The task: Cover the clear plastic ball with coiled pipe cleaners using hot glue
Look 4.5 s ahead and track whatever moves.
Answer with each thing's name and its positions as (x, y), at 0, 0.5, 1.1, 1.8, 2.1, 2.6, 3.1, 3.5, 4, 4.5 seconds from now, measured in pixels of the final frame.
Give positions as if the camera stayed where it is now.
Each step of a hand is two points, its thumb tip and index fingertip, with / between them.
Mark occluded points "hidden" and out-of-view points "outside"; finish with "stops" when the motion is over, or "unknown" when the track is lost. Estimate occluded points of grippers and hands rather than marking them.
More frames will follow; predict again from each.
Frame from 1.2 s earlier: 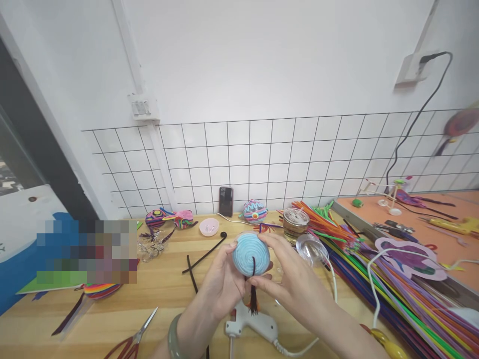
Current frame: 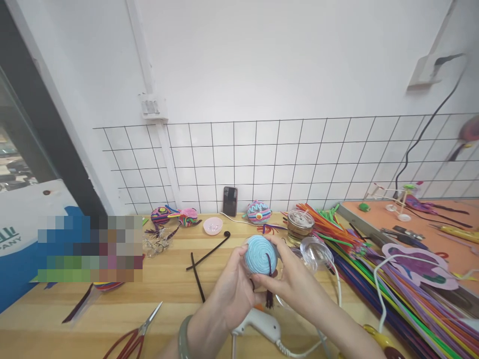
clear plastic ball with coiled light blue pipe cleaner and tassel: (260, 256) (261, 253) (258, 257) (259, 254) (256, 261) (251, 271) stops
left hand: (248, 246)/(263, 247) (245, 241)/(262, 240) (244, 238)/(261, 241) (222, 228)/(222, 231) (226, 227)/(233, 235) (251, 250)/(251, 244) (251, 256)/(251, 244) (250, 258)/(251, 245) (250, 254)/(254, 246) (249, 253)/(254, 247)
right hand: (259, 272)/(261, 239) (259, 270)/(264, 235) (259, 274)/(260, 238) (262, 271)/(264, 237) (261, 276)/(259, 243) (258, 282)/(251, 251) (257, 283)/(249, 253) (255, 284)/(249, 253) (257, 281)/(249, 252) (259, 281)/(249, 252)

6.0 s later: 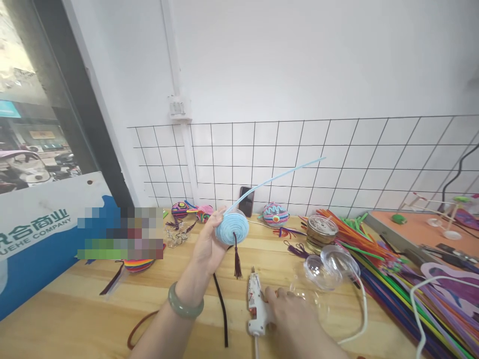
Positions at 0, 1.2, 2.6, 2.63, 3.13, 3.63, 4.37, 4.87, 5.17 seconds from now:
clear plastic ball with coiled light blue pipe cleaner and tassel: (232, 227) (237, 228) (237, 229) (237, 229) (236, 229) (236, 228) (219, 218) (233, 227) (254, 242)
white hot glue gun: (258, 308) (315, 254) (317, 254) (317, 254) (318, 254) (318, 253) (259, 290) (265, 307) (271, 323)
left hand: (224, 216)/(226, 210) (234, 228)/(224, 202) (236, 230)/(225, 202) (235, 230)/(226, 202) (235, 230)/(224, 202) (234, 230)/(223, 201) (218, 221)/(205, 194) (231, 230)/(220, 199) (255, 249)/(245, 211)
right hand: (282, 323)/(268, 304) (308, 270)/(309, 296) (309, 269)/(319, 310) (309, 269)/(322, 312) (310, 268)/(303, 289) (311, 267)/(315, 303) (278, 301)/(267, 297) unknown

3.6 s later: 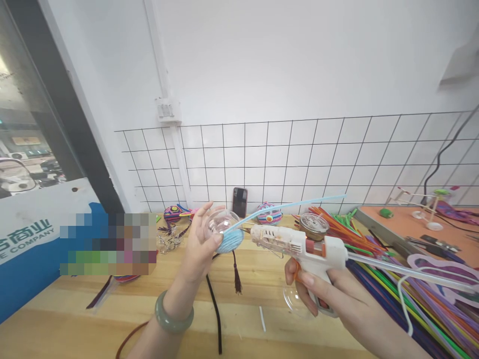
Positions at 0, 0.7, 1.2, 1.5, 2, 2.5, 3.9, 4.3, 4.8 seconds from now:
clear plastic ball with coiled light blue pipe cleaner and tassel: (225, 231) (208, 221) (222, 230) (244, 245) (253, 253) (254, 253) (259, 255) (260, 255) (268, 253)
white hot glue gun: (305, 253) (252, 293) (257, 311) (262, 330) stops
left hand: (222, 233)/(212, 204) (207, 225)/(194, 198) (220, 234)/(209, 202) (244, 252)/(235, 214) (249, 256)/(242, 218) (248, 254)/(243, 219) (245, 241)/(252, 230) (246, 240)/(255, 239) (249, 237)/(270, 238)
right hand: (299, 268)/(304, 304) (271, 303)/(261, 299) unknown

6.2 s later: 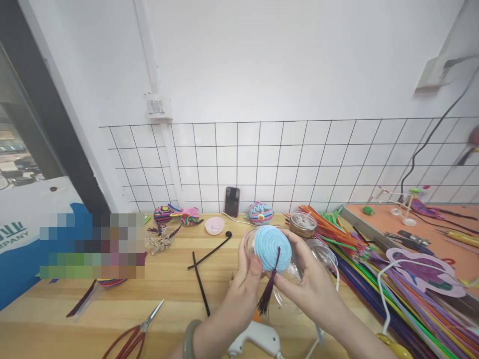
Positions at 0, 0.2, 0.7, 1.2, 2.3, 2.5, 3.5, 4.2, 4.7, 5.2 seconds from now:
clear plastic ball with coiled light blue pipe cleaner and tassel: (269, 249) (272, 248) (271, 248) (267, 250) (261, 259) (255, 263) (254, 260) (248, 255) stops
left hand: (253, 252)/(248, 231) (256, 254)/(250, 228) (265, 260)/(255, 228) (260, 265)/(249, 229) (243, 248)/(248, 226) (256, 265)/(250, 231) (255, 254)/(251, 232) (247, 240)/(245, 229) stops
right hand: (271, 267)/(275, 233) (273, 264)/(277, 231) (272, 267)/(276, 232) (275, 272)/(274, 231) (272, 276)/(265, 242) (272, 274)/(257, 252) (271, 268)/(258, 250) (270, 272)/(262, 247) (280, 268)/(262, 257) (277, 270)/(260, 257)

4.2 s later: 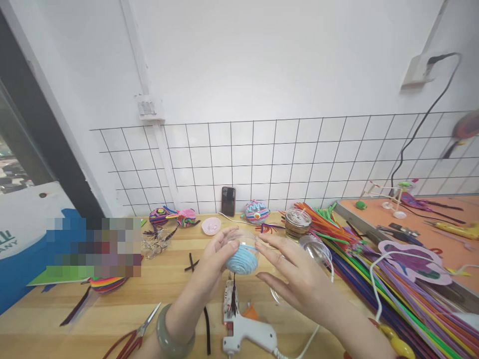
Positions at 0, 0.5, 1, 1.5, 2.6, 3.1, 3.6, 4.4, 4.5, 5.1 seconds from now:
clear plastic ball with coiled light blue pipe cleaner and tassel: (242, 254) (242, 255) (244, 255) (242, 256) (201, 232) (199, 230) (211, 231) stops
white hot glue gun: (242, 326) (242, 326) (242, 326) (242, 326) (233, 318) (274, 267) (278, 266) stops
left hand: (240, 240)/(240, 229) (237, 239)/(241, 229) (239, 239)/(247, 237) (243, 242)/(243, 235) (195, 217)/(200, 214) (193, 218)/(194, 210) (207, 223)/(202, 212) stops
right hand: (264, 270)/(256, 246) (273, 265)/(255, 255) (270, 267)/(253, 255) (270, 267)/(253, 253) (256, 330)/(243, 312) (268, 281)/(261, 273) (269, 286)/(260, 276) (269, 281)/(261, 275) (269, 282)/(261, 275) (270, 280)/(263, 280)

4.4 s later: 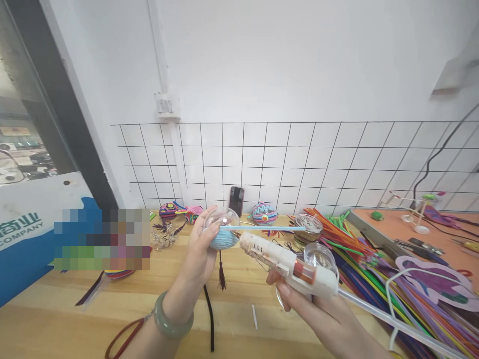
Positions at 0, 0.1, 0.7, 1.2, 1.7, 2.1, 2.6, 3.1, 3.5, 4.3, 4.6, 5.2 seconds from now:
clear plastic ball with coiled light blue pipe cleaner and tassel: (222, 228) (223, 228) (222, 228) (223, 229) (223, 229) (222, 228) (218, 228) (193, 219) (215, 227) (246, 246) stops
white hot glue gun: (291, 267) (291, 267) (291, 266) (291, 267) (292, 268) (292, 268) (293, 265) (246, 296) (247, 317) (258, 321) stops
left hand: (220, 222)/(215, 209) (219, 222)/(216, 209) (218, 222)/(215, 209) (219, 223)/(216, 209) (217, 223)/(215, 208) (215, 222)/(215, 208) (212, 218)/(213, 207) (190, 207)/(186, 203) (212, 217)/(209, 207) (241, 233)/(241, 222) (243, 234)/(246, 226) (240, 233)/(246, 229)
right hand: (280, 284)/(270, 277) (280, 285)/(270, 277) (281, 283)/(272, 283) (281, 282)/(275, 286) (281, 283)/(276, 288) (283, 283)/(280, 294) (283, 281)/(272, 273) (268, 308)/(257, 301) (262, 302)/(254, 300) (286, 264)/(268, 257) (286, 265)/(265, 257) (281, 269)/(263, 258)

